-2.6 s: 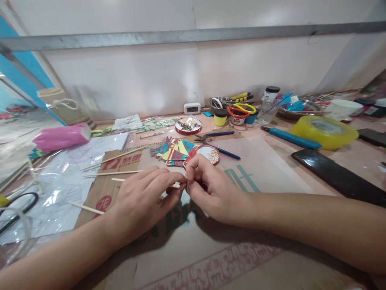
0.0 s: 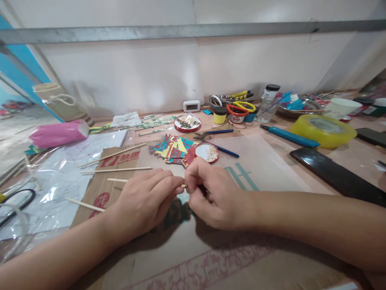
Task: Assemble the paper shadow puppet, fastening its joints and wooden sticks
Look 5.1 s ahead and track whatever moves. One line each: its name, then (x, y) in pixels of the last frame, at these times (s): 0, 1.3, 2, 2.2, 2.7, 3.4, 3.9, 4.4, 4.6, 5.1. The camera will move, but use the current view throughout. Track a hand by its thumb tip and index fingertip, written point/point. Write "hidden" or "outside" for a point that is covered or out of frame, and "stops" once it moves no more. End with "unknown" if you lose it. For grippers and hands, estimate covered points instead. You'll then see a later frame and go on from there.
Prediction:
wooden stick: (148, 183) (153, 177) (157, 178) (155, 180) (141, 180) (139, 186) (140, 167) (144, 167) (146, 168) (151, 171)
left hand: (176, 187)/(178, 191) (176, 183)/(179, 191) (176, 184)/(179, 193) (178, 184)/(178, 193) (174, 182)/(175, 190) (176, 195)/(178, 207) (182, 188)/(188, 191) (186, 189)/(188, 188) (187, 188)/(188, 187) (178, 176)/(182, 179)
right hand: (194, 194)/(193, 191) (195, 197)/(193, 193) (194, 199)/(193, 195) (195, 199)/(193, 195) (193, 191)/(192, 188) (190, 192)/(188, 193) (193, 169)/(197, 164) (193, 161)/(199, 157) (192, 159)/(198, 157) (191, 166)/(196, 162)

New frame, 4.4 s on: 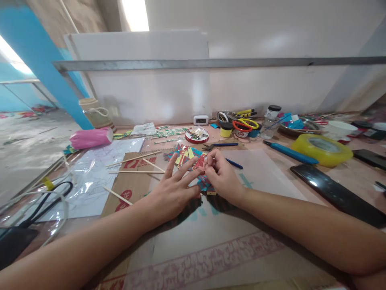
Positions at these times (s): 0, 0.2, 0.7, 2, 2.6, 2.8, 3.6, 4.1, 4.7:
wooden stick: (163, 171) (164, 172) (170, 174) (169, 178) stops
left hand: (196, 192)/(198, 191) (197, 191)/(198, 190) (191, 179)/(194, 183) (190, 183)/(191, 182) (190, 182)/(192, 183) (189, 181)/(194, 183) (187, 182)/(193, 184) (188, 181)/(192, 188) (188, 183)/(192, 190)
right hand: (204, 168)/(209, 165) (203, 167)/(208, 165) (202, 173)/(206, 169) (198, 184)/(197, 177) (198, 186)/(197, 176) (197, 186)/(197, 178) (199, 188)/(200, 181) (204, 190)/(205, 187) (205, 190)/(203, 186)

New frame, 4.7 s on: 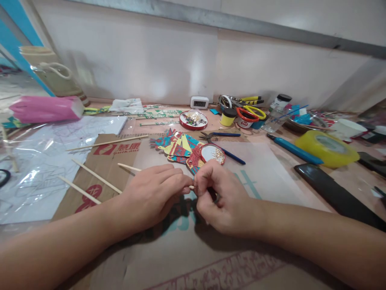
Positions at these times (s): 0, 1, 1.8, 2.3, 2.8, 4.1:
wooden stick: (156, 176) (161, 174) (162, 173) (162, 174) (161, 175) (141, 177)
left hand: (180, 183)/(185, 193) (184, 185)/(187, 196) (185, 187)/(188, 196) (187, 187)/(188, 194) (187, 187)/(188, 195) (182, 182)/(187, 182)
right hand: (203, 194)/(202, 191) (204, 198)/(204, 198) (205, 198)/(204, 196) (204, 198)/(205, 196) (203, 199)/(204, 198) (202, 185)/(200, 182)

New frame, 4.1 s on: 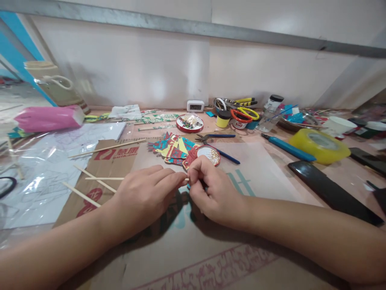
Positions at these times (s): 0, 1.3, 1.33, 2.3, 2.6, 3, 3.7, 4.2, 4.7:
wooden stick: (138, 179) (146, 175) (146, 175) (148, 177) (146, 182) (149, 186) (147, 178) (144, 179) (149, 178)
left hand: (176, 182)/(182, 183) (177, 178)/(177, 176) (177, 178)/(177, 176) (177, 182)/(179, 182) (173, 192)/(180, 192) (174, 199)/(183, 198) (174, 183)/(180, 183) (173, 190)/(183, 185) (176, 185)/(180, 189)
right hand: (195, 185)/(193, 182) (183, 169)/(181, 174) (183, 169)/(182, 176) (184, 168)/(184, 173) (185, 180)/(178, 185) (188, 175)/(188, 194) (182, 185)/(180, 172) (185, 190)/(178, 174) (196, 191)/(193, 181)

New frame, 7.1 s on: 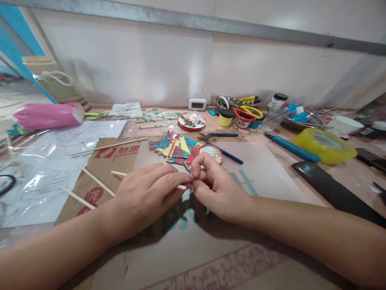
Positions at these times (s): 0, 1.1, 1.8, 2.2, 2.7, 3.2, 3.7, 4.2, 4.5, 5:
wooden stick: (149, 180) (155, 178) (156, 180) (149, 180) (135, 179) (111, 184) (109, 183) (128, 178) (107, 185) (137, 176)
left hand: (182, 186)/(187, 182) (175, 187)/(182, 197) (172, 186)/(182, 197) (175, 187)/(179, 200) (178, 185)/(182, 187) (178, 191)/(183, 184) (178, 191)/(187, 177) (175, 179)/(182, 183) (179, 189)/(187, 178) (179, 174)/(180, 176)
right hand: (191, 190)/(195, 176) (201, 198)/(201, 196) (203, 200)/(202, 200) (200, 200)/(198, 202) (198, 189)/(199, 187) (196, 187)/(198, 183) (195, 186)/(198, 180) (196, 184)/(198, 179) (196, 182)/(199, 176) (194, 169)/(194, 167)

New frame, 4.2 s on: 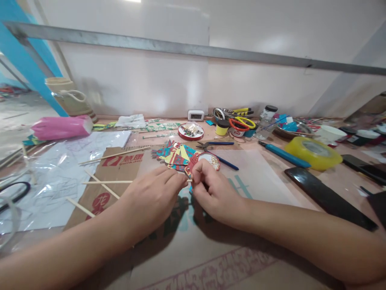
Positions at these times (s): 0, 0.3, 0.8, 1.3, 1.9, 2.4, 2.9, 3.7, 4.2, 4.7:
wooden stick: (136, 182) (121, 188) (143, 181) (143, 185) (140, 186) (141, 181) (143, 182) (142, 182) (145, 185) (148, 180)
left hand: (177, 184)/(183, 187) (181, 191)/(187, 182) (180, 179)/(181, 181) (183, 182)/(179, 187) (179, 184)/(184, 185) (182, 179)/(176, 185) (181, 182)/(178, 188) (180, 182)/(179, 184) (179, 182)/(177, 186) (181, 176)/(179, 181)
right hand: (195, 188)/(197, 183) (195, 186)/(198, 180) (193, 174)/(193, 173) (193, 183)/(189, 177) (192, 183)/(191, 180) (193, 184)/(191, 178) (195, 189)/(190, 184) (191, 181)/(189, 174) (189, 183)/(188, 181) (220, 155)/(208, 135)

